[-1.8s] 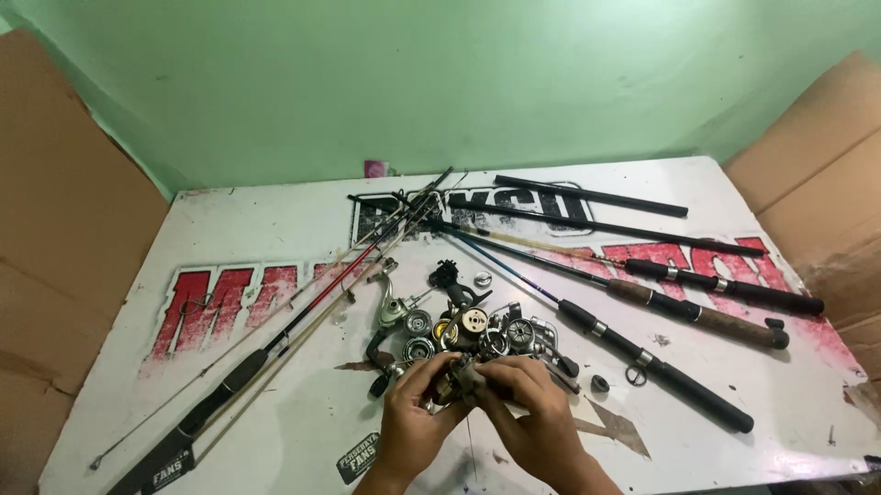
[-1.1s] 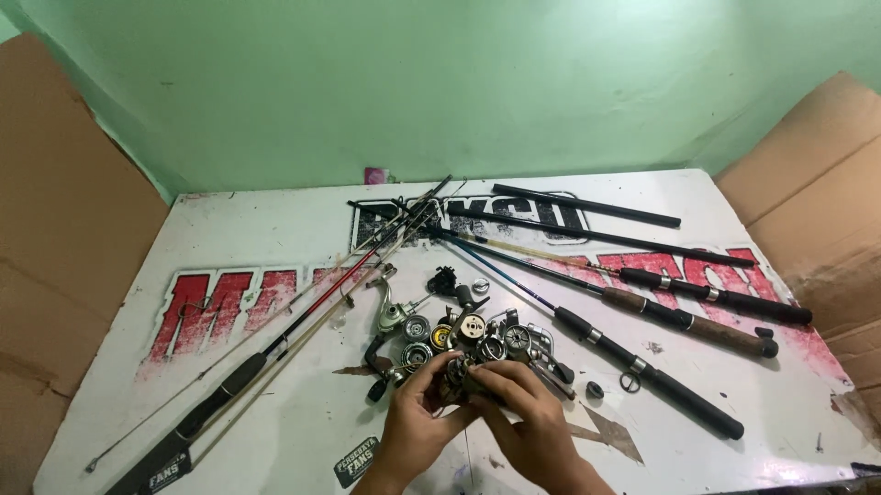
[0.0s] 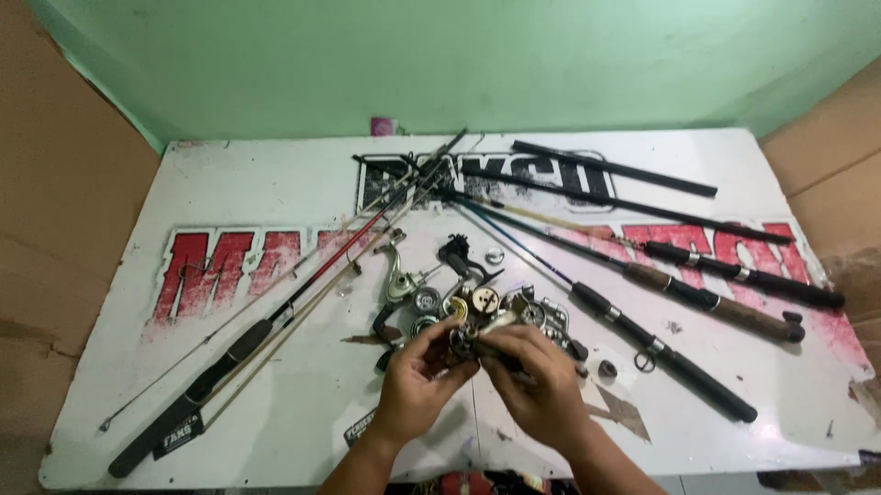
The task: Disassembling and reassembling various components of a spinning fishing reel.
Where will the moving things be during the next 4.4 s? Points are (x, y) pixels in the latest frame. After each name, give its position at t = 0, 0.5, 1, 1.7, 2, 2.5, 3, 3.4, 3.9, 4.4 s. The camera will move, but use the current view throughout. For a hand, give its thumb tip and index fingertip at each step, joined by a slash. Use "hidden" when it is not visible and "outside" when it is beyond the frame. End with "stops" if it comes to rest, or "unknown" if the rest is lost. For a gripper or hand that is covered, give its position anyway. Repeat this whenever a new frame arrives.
right hand: (484, 359)/(481, 337) (487, 357)/(484, 334) (489, 357)/(488, 333) (488, 338)/(491, 317) (491, 344)/(492, 325) (486, 349)/(485, 329) (481, 347)/(478, 331) (487, 342)/(480, 322) (478, 345)/(471, 327) (481, 346)/(476, 335)

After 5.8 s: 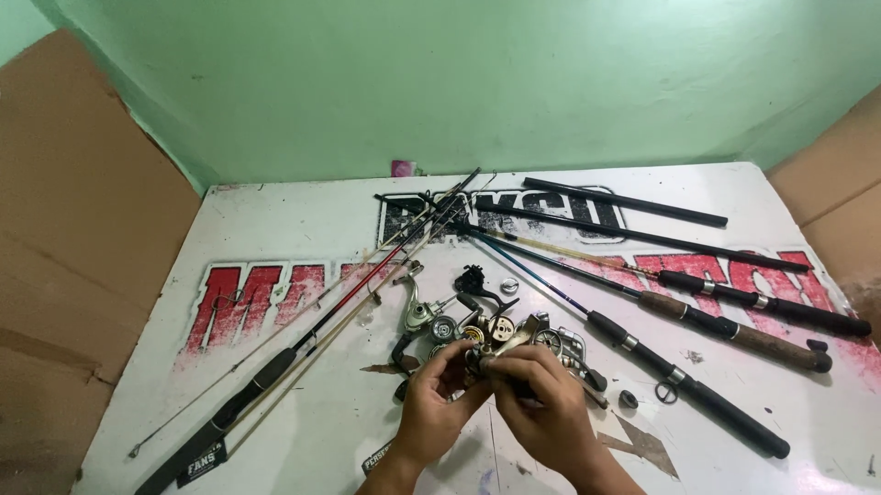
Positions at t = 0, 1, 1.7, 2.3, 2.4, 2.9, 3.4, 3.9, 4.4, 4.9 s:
right hand: (495, 378)/(490, 364) (496, 371)/(493, 356) (488, 379)/(490, 362) (486, 381)/(489, 363) (489, 376)/(489, 361) (499, 370)/(494, 354) stops

